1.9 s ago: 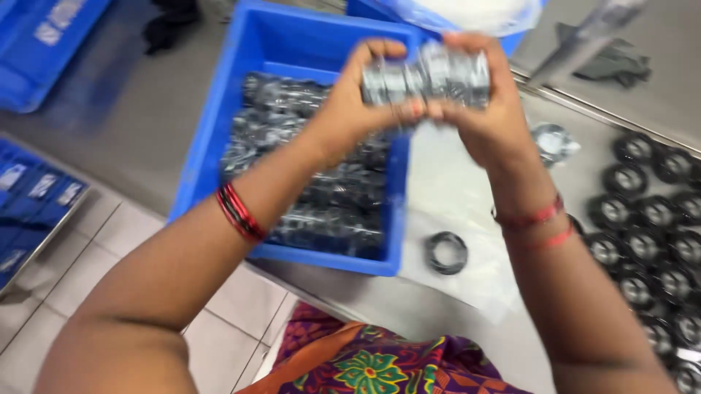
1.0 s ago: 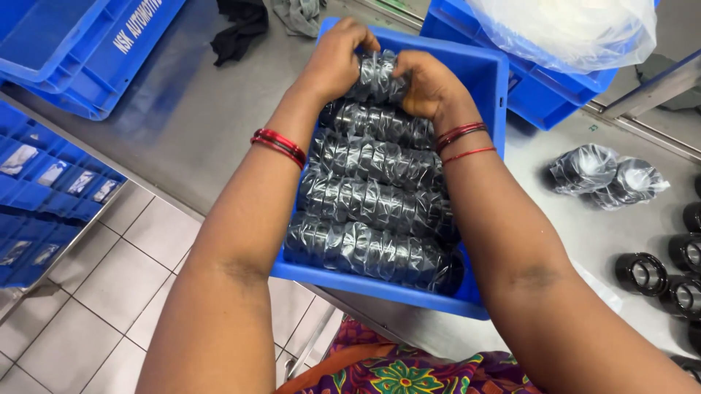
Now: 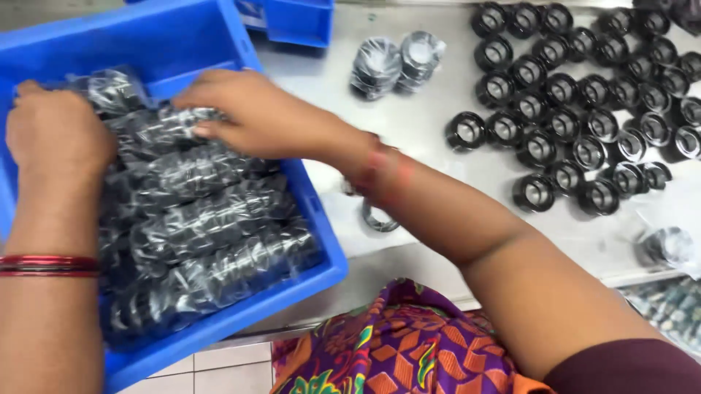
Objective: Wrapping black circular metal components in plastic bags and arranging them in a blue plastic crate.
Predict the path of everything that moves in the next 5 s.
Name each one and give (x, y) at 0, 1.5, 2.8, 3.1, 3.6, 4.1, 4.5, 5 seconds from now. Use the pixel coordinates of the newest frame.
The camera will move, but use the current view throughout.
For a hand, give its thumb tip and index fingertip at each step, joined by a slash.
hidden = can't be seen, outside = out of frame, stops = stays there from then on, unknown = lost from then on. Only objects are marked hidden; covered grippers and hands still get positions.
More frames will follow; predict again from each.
stack of plastic-wrapped black rings: (101, 95) (103, 119) stops
bunch of plastic-wrapped black rings: (396, 62) (429, 83) (214, 71) (221, 70) (206, 64) (209, 70) (228, 65) (219, 66)
left hand: (101, 133)/(76, 121) (421, 80)/(385, 43) (141, 42)/(146, 27) (160, 42)/(165, 25) (185, 91)/(179, 57) (205, 97)/(182, 58) (217, 76)/(204, 57) (200, 91)/(199, 66)
right hand: (200, 132)/(178, 106) (432, 98)/(423, 63) (229, 52)/(214, 43) (230, 53)/(226, 47) (221, 56)/(241, 29) (227, 55)/(256, 16) (239, 43)/(258, 20) (314, 41)/(281, 14)

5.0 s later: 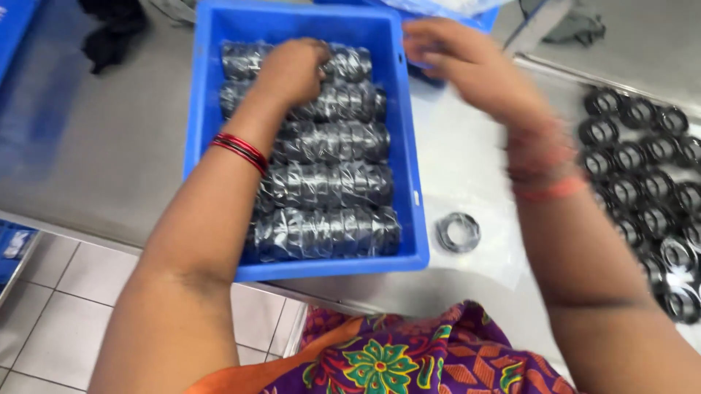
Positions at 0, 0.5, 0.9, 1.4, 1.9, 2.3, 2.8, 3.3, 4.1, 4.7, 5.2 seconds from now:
bunch of plastic-wrapped black rings: (342, 63) (365, 93) (323, 105) (274, 106) (268, 104) (277, 98) (274, 105) stops
single plastic-wrapped black ring: (458, 232) (459, 242) (481, 141) (417, 103) (373, 78) (367, 81) (378, 88) (385, 81) (373, 69) (366, 79) (376, 83)
left hand: (319, 77)/(326, 59) (332, 91)/(325, 65) (338, 95)/(349, 64) (351, 109)/(350, 90) (347, 102)/(348, 86) (348, 96)/(351, 73) (386, 109)/(375, 72) (399, 104)/(381, 51) (379, 64)/(382, 49) (348, 50)/(325, 17) (339, 65)/(338, 35)
right hand: (428, 66)/(411, 38) (452, 262)/(465, 219) (469, 166)/(485, 116) (385, 92)/(383, 52) (383, 72)/(370, 50) (392, 88)/(376, 73) (402, 103)/(397, 79) (407, 85)/(412, 73) (382, 71)/(402, 46) (375, 67)/(366, 71) (387, 67)/(380, 64)

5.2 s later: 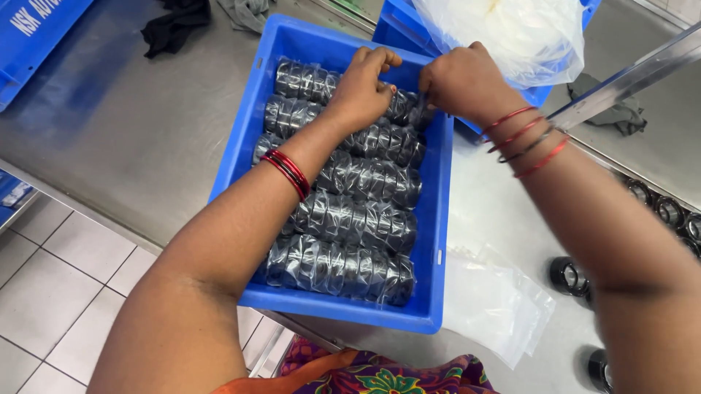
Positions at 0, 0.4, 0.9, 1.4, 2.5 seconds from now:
blue plastic crate of wrapped rings: (337, 177) (337, 177) (304, 146) (310, 137) (338, 140)
stack of plastic-wrapped black rings: (307, 82) (307, 82) (288, 66) (337, 68) (344, 62)
bunch of plastic-wrapped black rings: (396, 106) (396, 106) (298, 63) (380, 85) (429, 98)
single plastic-wrapped black ring: (422, 111) (400, 115) (405, 106) (406, 91) (420, 90)
left hand: (391, 88)/(397, 61) (319, 107)/(310, 60) (217, 222)/(214, 170) (318, 178)/(320, 142) (375, 206)/(348, 121)
right hand: (434, 99)/(428, 95) (443, 128)/(446, 95) (409, 241)/(430, 193) (370, 211)/(388, 160) (381, 209)/(398, 157)

